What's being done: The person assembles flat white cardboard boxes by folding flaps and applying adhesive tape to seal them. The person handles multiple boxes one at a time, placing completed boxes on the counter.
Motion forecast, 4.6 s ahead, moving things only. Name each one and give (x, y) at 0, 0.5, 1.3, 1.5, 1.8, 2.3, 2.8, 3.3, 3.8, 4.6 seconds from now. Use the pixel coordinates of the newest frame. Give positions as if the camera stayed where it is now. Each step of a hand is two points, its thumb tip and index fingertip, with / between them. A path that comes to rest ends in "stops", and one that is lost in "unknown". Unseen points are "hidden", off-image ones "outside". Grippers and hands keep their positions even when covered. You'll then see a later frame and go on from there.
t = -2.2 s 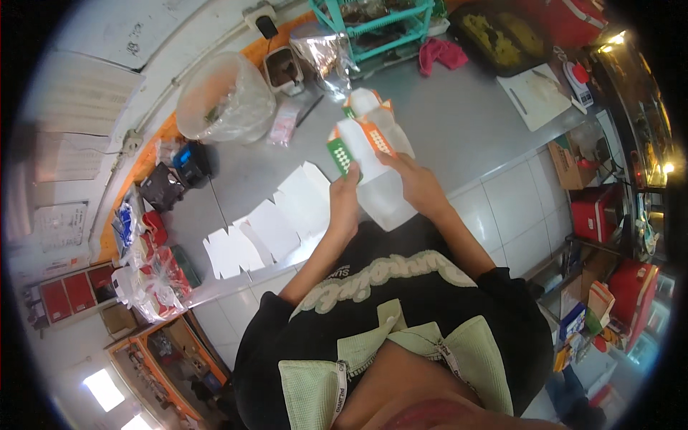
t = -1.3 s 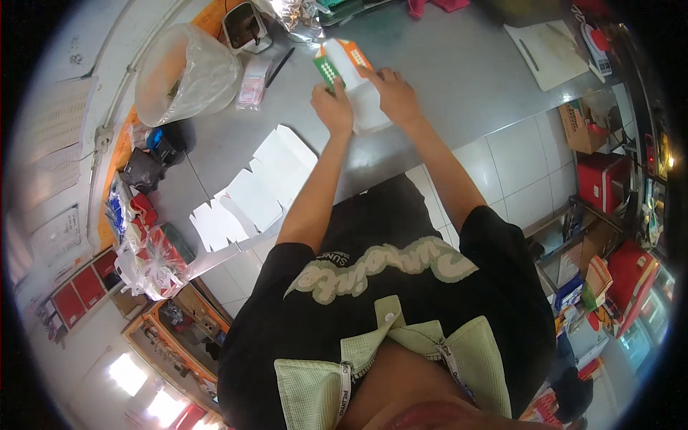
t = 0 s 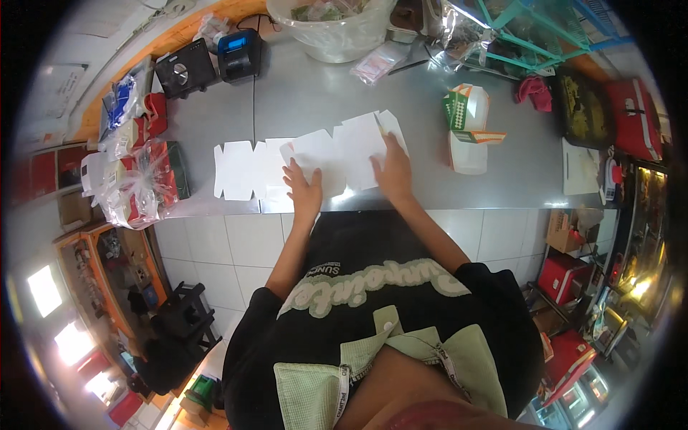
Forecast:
white cardboard food box with green and orange print: (344, 157) (336, 172) (311, 162) (309, 161) (273, 152) (309, 134) (295, 145) (269, 144) (250, 132) (307, 120)
left hand: (319, 172)/(289, 160) (357, 145)/(357, 120) (339, 121)/(348, 125) (334, 123)/(337, 124) (291, 113)/(286, 101) (316, 115)/(314, 103) (283, 108)/(277, 102) (285, 112)/(286, 108) (292, 109)/(292, 104) (290, 140)/(294, 130)
right hand: (379, 154)/(391, 132) (392, 157)/(391, 129) (347, 135)/(351, 126) (344, 122)/(351, 116) (333, 123)/(338, 107) (316, 111)/(330, 71) (333, 93)/(339, 94) (306, 108)/(310, 108) (296, 116)/(296, 113) (267, 162)/(260, 146)

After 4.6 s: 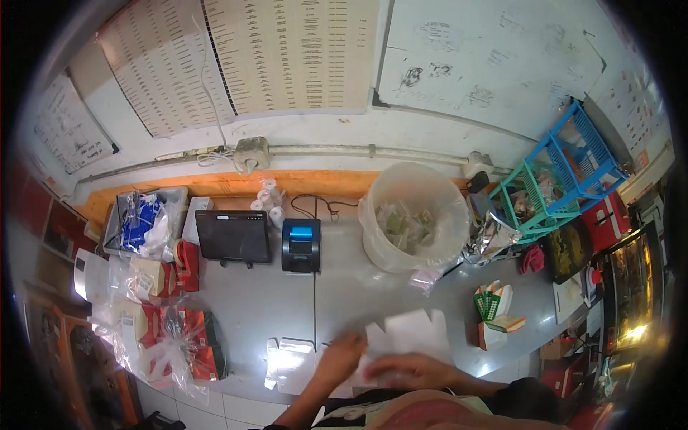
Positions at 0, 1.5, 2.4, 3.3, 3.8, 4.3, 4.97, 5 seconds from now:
white cardboard food box with green and orange print: (403, 346) (380, 364) (367, 387) (386, 375) (382, 365) (379, 350) stops
left hand: (362, 350)/(366, 341) (369, 349)/(361, 337) (373, 364)/(374, 359) (379, 348)/(379, 344) (368, 338)/(365, 319) (368, 331)/(369, 319) stops
right hand: (380, 387)/(364, 371) (404, 351)/(397, 341) (392, 359)/(386, 354) (388, 345)/(390, 336) (378, 333)/(369, 322) (376, 322)/(376, 316) stops

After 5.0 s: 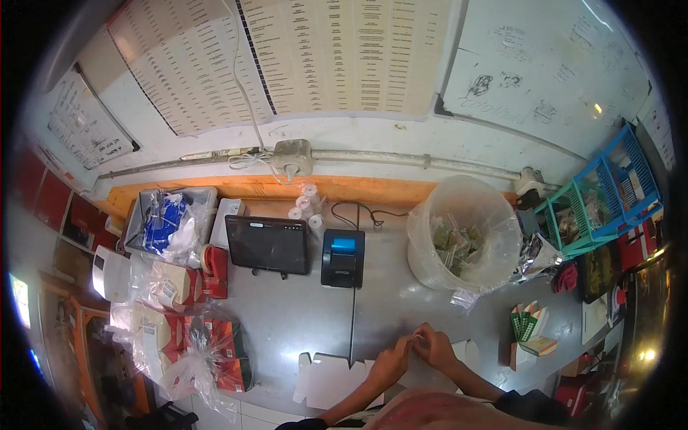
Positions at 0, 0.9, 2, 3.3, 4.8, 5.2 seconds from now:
white cardboard food box with green and orange print: (419, 371) (401, 368) (430, 364) (423, 372) (410, 334) (454, 352)
left hand: (408, 346)/(408, 336) (401, 347)/(401, 344) (433, 360)/(439, 343) (428, 371)/(428, 361) (429, 344)/(431, 328) (448, 359)/(451, 347)
right hand: (414, 341)/(418, 334) (427, 346)/(433, 347) (443, 337)/(441, 331) (434, 372)/(432, 369) (444, 336)/(447, 331) (454, 352)/(466, 329)

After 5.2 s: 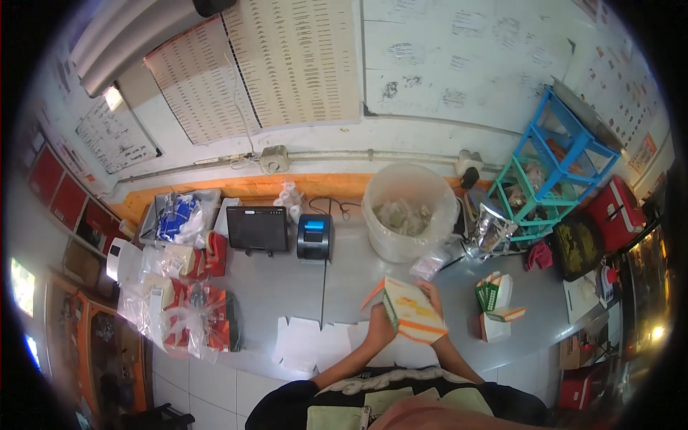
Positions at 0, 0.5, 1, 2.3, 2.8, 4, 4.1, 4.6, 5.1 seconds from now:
white cardboard food box with green and orange print: (409, 310) (437, 332) (483, 364) (492, 303) (489, 308) (486, 321) (482, 322) (494, 313) (494, 313)
white cardboard food box with green and yellow print: hidden hidden (389, 340) (389, 340) (389, 340) (389, 340) (389, 340) (389, 340) (373, 328)
left hand: (404, 317)/(406, 305) (435, 331)/(434, 334) (475, 360)/(476, 353) (476, 322)/(480, 299) (483, 302)/(473, 299) (483, 299)/(476, 297) (476, 311)/(466, 302) (339, 353)/(325, 344) (335, 349)/(322, 326)
right hand: (407, 308)/(417, 288) (452, 338)/(457, 322) (502, 359)/(486, 357) (504, 300)/(496, 303) (502, 299)/(494, 304) (500, 312)/(490, 312) (494, 312)/(487, 313) (448, 339)/(454, 324) (413, 332)/(426, 312)

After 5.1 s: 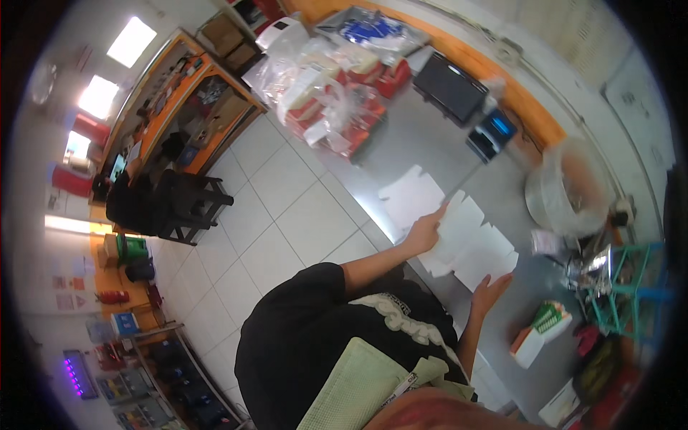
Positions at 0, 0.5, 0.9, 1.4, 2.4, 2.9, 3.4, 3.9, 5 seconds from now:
white cardboard food box with green and yellow print: (471, 242) (451, 231) (460, 221) (447, 220) (483, 188) (479, 189) (467, 172) (491, 161) (319, 181)
left hand: (435, 228)/(445, 200) (420, 219)/(431, 191) (432, 189)/(438, 171) (461, 211)/(473, 198) (493, 173)/(491, 179) (502, 179)/(502, 180) (488, 164)/(497, 159) (498, 135)/(505, 128) (315, 178)/(315, 171)
right hand: (486, 276)/(508, 272) (468, 255)/(491, 247) (491, 257)/(496, 253) (476, 228)/(473, 226) (500, 174)/(502, 174) (506, 180)/(510, 179) (499, 193)/(505, 190) (504, 159)/(503, 155) (339, 164)/(340, 161)

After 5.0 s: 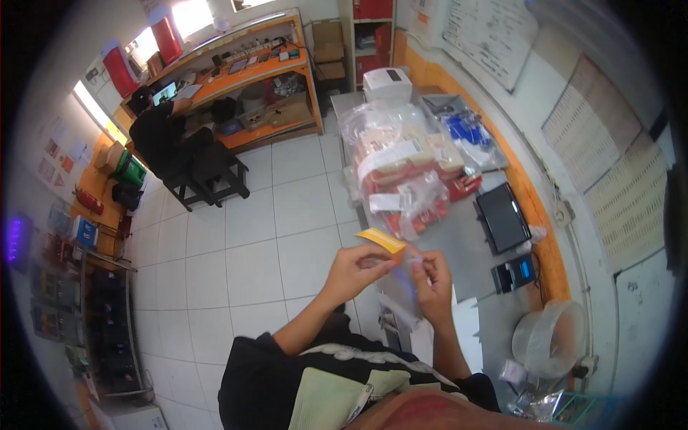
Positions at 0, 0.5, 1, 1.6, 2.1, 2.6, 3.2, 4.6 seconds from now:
white cardboard food box with green and yellow print: (393, 269) (253, 201) (246, 135) (304, 96) (337, 110) (317, 161) (296, 139) (299, 131)
left hand: (392, 266)/(391, 257) (270, 190)/(267, 188) (271, 130)/(271, 127) (302, 114)/(307, 129) (317, 107)/(321, 112) (297, 140)/(309, 139) (294, 123)/(293, 125) (299, 125)/(300, 122)
right hand: (417, 264)/(417, 261) (276, 191)/(277, 190) (271, 134)/(276, 125) (319, 108)/(321, 108) (276, 131)/(282, 132) (318, 144)/(322, 138) (311, 137)/(313, 140) (329, 129)/(334, 129)

